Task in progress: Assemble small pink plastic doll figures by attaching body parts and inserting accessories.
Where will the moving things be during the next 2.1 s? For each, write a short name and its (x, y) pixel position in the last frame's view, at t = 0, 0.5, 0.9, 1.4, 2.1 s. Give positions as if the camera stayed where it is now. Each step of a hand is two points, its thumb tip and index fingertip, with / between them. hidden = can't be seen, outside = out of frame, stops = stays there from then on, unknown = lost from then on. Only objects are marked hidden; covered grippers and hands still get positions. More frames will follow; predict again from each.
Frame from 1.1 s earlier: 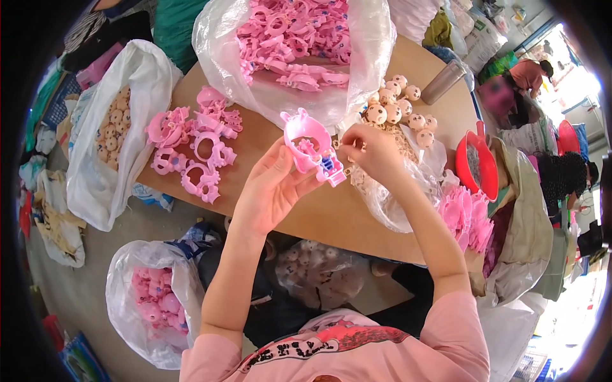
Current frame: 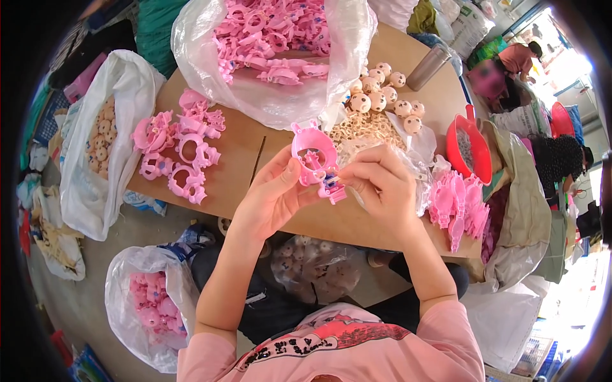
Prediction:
beige doll head: (412, 124) (412, 124) (412, 124) (427, 120) (384, 192)
left hand: (292, 158)/(312, 141) (288, 157)/(305, 141) (298, 159)/(315, 144) (290, 149)/(317, 140) (279, 151)/(303, 143)
right hand: (350, 179)/(344, 172) (378, 170)/(372, 151) (442, 150)/(444, 142) (422, 130)/(432, 116) (382, 202)/(387, 178)

